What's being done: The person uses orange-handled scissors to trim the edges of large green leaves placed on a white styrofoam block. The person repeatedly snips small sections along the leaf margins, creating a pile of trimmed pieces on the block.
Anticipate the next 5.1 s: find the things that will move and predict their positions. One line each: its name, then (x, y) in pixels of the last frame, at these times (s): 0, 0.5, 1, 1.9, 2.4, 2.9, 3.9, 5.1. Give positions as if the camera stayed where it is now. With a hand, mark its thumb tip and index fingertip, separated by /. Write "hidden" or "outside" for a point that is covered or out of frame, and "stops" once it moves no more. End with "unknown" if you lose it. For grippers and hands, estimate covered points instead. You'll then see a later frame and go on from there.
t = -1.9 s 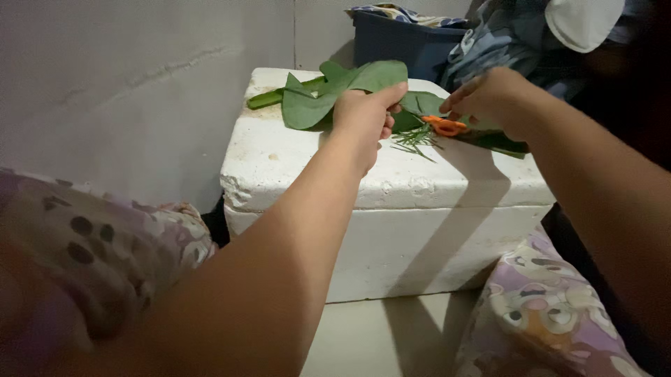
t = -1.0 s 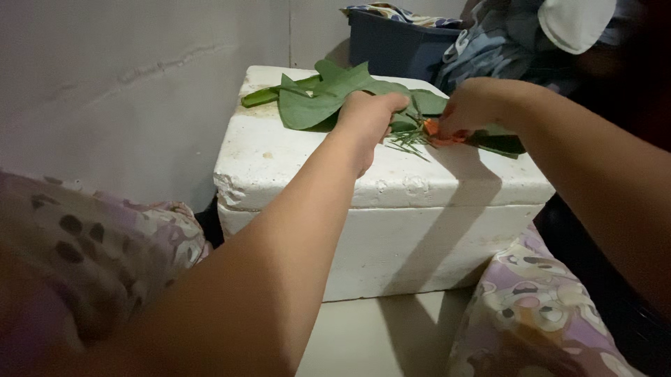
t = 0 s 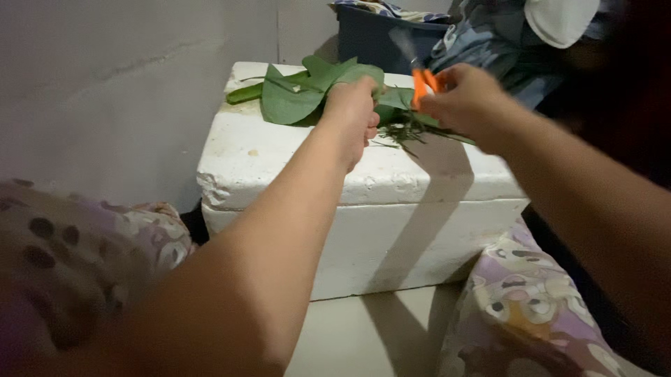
orange-handled scissors: (419, 76) (435, 52) (483, 59) (440, 58) (461, 77) (459, 73) (485, 43) (472, 32)
large green leaf piece: (315, 89) (332, 90) (312, 107) (302, 39) (415, 96) (409, 99) (398, 60) (397, 29)
left hand: (379, 85)/(379, 100) (419, 77)/(412, 104) (411, 130)/(408, 126) (272, 30)/(264, 9) (382, 61)/(368, 71) (285, 76)/(289, 79) (399, 71)/(397, 74) (391, 48)/(409, 64)
right hand: (423, 102)/(436, 88) (416, 83)/(452, 66) (464, 77)/(481, 81) (426, 66)/(426, 80) (440, 88)/(432, 91) (440, 84)/(435, 88) (470, 56)/(460, 60) (442, 48)/(436, 50)

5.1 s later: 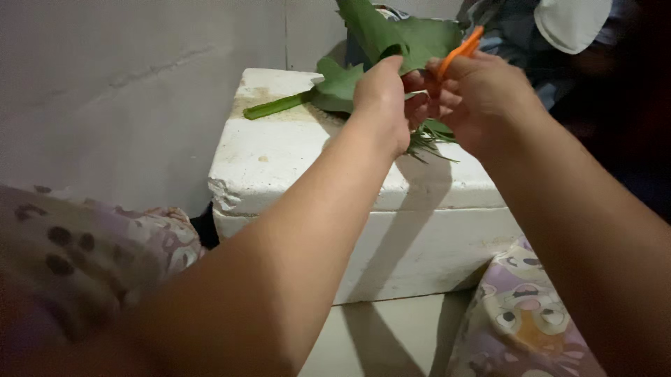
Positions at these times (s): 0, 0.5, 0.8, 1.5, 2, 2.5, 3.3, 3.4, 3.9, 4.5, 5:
orange-handled scissors: (472, 40) (444, 53) (436, 90) (425, 112) (425, 112) (426, 111) (432, 112) (433, 109) (436, 106) (441, 103) (450, 104)
large green leaf piece: (398, 37) (359, 66) (350, 61) (347, 68) (346, 70) (347, 68) (346, 75) (347, 74) (349, 78) (358, 79) (369, 89)
left hand: (392, 55)/(410, 71) (412, 59)/(414, 78) (402, 60)/(395, 66) (396, 70)/(394, 75) (398, 73)/(397, 73) (395, 72)/(395, 73) (407, 76)/(400, 81) (410, 77)/(402, 83) (416, 79)/(413, 85) (426, 81)/(424, 88) (435, 99)/(438, 103)
right hand: (443, 56)/(437, 57) (425, 72)/(416, 79) (428, 110)/(428, 128) (430, 130)/(415, 145) (436, 131)/(417, 143) (435, 131)/(417, 141) (440, 133)/(428, 137) (438, 133)/(424, 137) (432, 129)/(427, 134) (432, 125)/(427, 130) (442, 121)/(439, 131)

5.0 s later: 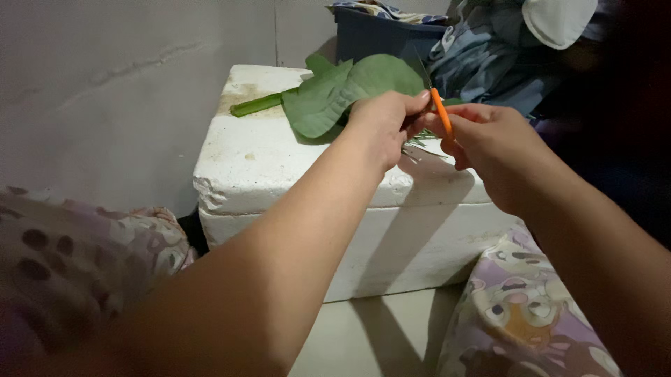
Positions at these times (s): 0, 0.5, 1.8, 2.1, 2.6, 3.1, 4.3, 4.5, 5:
orange-handled scissors: (437, 98) (425, 99) (417, 108) (420, 112) (425, 109) (426, 105) (431, 103) (436, 100) (438, 104)
large green leaf piece: (356, 84) (336, 71) (341, 67) (339, 72) (350, 75) (353, 75) (353, 81) (360, 83) (361, 85)
left hand: (423, 93)/(425, 98) (389, 73)/(382, 80) (392, 69)/(389, 75) (394, 77)/(392, 83) (406, 83)/(400, 87) (406, 86)/(405, 89) (412, 86)/(414, 90) (422, 90)/(427, 94) (422, 100)/(423, 104)
right hand: (429, 115)/(426, 125) (424, 118)/(422, 138) (418, 129)/(406, 139) (421, 136)/(411, 138) (426, 130)/(417, 138) (429, 125)/(419, 131) (426, 124)/(422, 127) (427, 117)/(428, 128) (433, 122)/(431, 131)

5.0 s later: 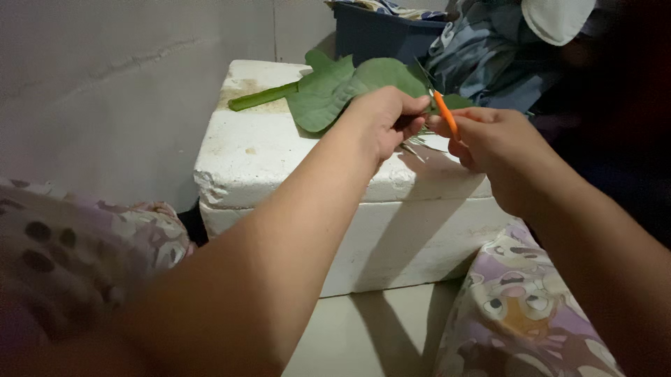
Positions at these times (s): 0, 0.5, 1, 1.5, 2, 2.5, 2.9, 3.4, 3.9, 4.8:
orange-handled scissors: (439, 102) (441, 106) (435, 103) (422, 110) (416, 111) (415, 109) (413, 117) (409, 118) (413, 123) (419, 120)
large green leaf piece: (362, 82) (365, 44) (344, 64) (336, 59) (341, 59) (342, 61) (341, 69) (343, 70) stops
left hand: (423, 98)/(424, 101) (400, 63)/(397, 68) (383, 82)/(381, 85) (379, 69)/(376, 71) (388, 72)/(387, 77) (392, 75)/(389, 79) (386, 85)/(387, 89) (387, 90)/(383, 91) (389, 98)/(387, 101) (392, 90)/(391, 90)
right hand: (434, 119)/(433, 128) (434, 118)/(434, 135) (427, 113)/(426, 138) (414, 128)/(422, 142) (409, 125)/(422, 142) (409, 126)/(414, 137) (413, 130)/(413, 140) (404, 133)/(416, 147) (415, 132)/(413, 150) (428, 140)/(425, 145)

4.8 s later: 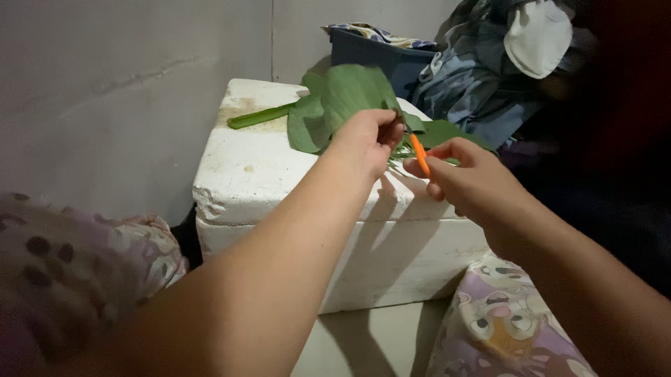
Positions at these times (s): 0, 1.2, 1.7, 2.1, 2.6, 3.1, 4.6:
orange-handled scissors: (415, 142) (422, 140) (424, 137) (424, 137) (424, 130) (426, 129) (419, 132)
large green leaf piece: (346, 95) (351, 101) (355, 97) (360, 100) (358, 103) (353, 111) (319, 48)
left hand: (390, 112)/(389, 112) (398, 116)/(395, 118) (401, 114)/(398, 117) (404, 114)/(403, 118) (402, 115)/(401, 119) (404, 118)/(404, 123) (382, 80)/(359, 94)
right hand: (424, 162)/(421, 166) (428, 158)/(428, 164) (422, 154)/(427, 159) (423, 154)/(428, 158) (422, 146)/(428, 156) (421, 143)/(429, 153) (409, 143)/(417, 169)

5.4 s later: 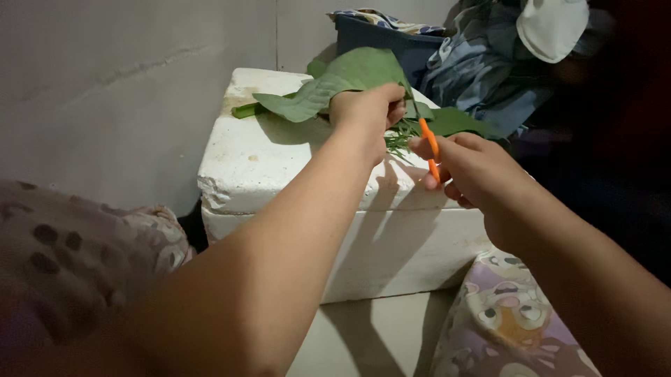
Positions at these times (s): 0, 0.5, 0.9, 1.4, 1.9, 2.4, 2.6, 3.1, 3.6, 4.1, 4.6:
orange-handled scissors: (425, 127) (425, 127) (426, 130) (423, 137) (436, 138) (433, 146) (434, 146) (437, 143) (442, 147) (439, 144) (436, 140)
large green leaf piece: (341, 79) (343, 84) (340, 90) (361, 123) (359, 133) (327, 125) (331, 125) (341, 130) (340, 127) (340, 127) (348, 131)
left hand: (402, 87)/(394, 94) (404, 91)/(399, 96) (404, 84)/(400, 91) (374, 94)/(361, 56) (384, 97)/(379, 90) (366, 90)/(365, 87) (366, 92)/(365, 91) (375, 92)/(372, 92) (374, 87)/(373, 91) (373, 89)/(372, 93) (381, 92)/(383, 97)
right hand: (414, 138)/(432, 163) (412, 140)/(427, 162) (421, 152)/(430, 157) (421, 160)/(426, 162) (438, 163)/(438, 163) (438, 165)/(436, 173) (435, 162)/(435, 175) (442, 164)/(440, 176) (450, 165)/(445, 168) (443, 167)/(438, 170) (437, 162)/(436, 163)

